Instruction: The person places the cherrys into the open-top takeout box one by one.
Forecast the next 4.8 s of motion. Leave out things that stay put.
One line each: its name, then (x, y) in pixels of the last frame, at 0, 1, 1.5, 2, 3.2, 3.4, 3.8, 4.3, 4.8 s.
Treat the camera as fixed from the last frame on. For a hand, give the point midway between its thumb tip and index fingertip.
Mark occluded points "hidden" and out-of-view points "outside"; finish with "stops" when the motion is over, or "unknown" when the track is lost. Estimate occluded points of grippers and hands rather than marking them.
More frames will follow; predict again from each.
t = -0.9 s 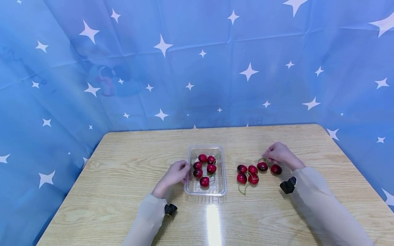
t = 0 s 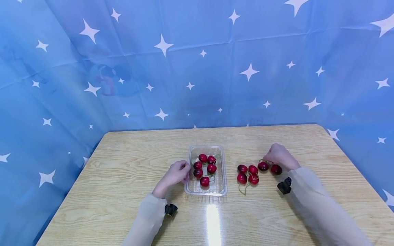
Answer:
pair of red cherries on a stem: (270, 167) (262, 161) (261, 160) (258, 157) (249, 156) (247, 156) (243, 155) (238, 156) (230, 157)
right hand: (273, 162) (272, 154) (274, 154) (275, 152) (266, 150) (264, 150) (261, 149) (255, 149) (247, 150)

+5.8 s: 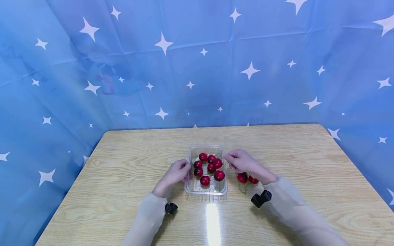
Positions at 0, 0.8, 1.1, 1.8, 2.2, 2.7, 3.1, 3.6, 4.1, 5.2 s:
pair of red cherries on a stem: (219, 169) (217, 174) stops
right hand: (233, 160) (228, 167) (227, 167) (235, 164) (240, 163) (247, 165) (252, 169) (257, 175) (259, 183) (260, 181)

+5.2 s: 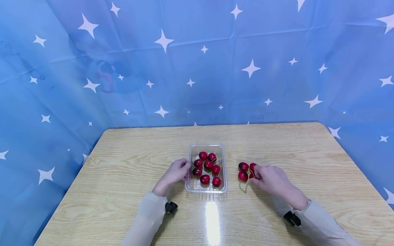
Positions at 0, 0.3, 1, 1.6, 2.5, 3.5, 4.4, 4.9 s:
pair of red cherries on a stem: (249, 167) (256, 165) (257, 163) (256, 161) (246, 157) (225, 158) (209, 171) (205, 177)
right hand: (261, 180) (262, 178) (272, 170) (274, 163) (265, 162) (245, 161) (226, 171) (220, 177)

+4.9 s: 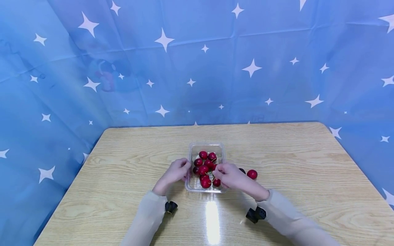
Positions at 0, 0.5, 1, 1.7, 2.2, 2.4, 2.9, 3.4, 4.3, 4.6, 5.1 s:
pair of red cherries on a stem: (205, 176) (202, 180) (203, 184) stops
right hand: (221, 177) (218, 179) (219, 177) (227, 172) (231, 170) (235, 170) (238, 169) (244, 169) (251, 179) (251, 183) (250, 187)

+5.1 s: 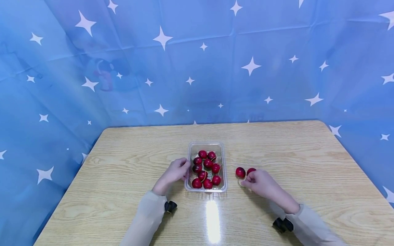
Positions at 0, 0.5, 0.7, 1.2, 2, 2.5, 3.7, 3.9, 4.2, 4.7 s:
pair of red cherries on a stem: (246, 173) (246, 173) (246, 172) (241, 172) (246, 167) (245, 160) (235, 153) (233, 153) (228, 153) (222, 153)
right hand: (250, 186) (249, 187) (249, 186) (257, 185) (257, 178) (256, 170) (248, 165) (246, 164) (242, 164) (235, 164)

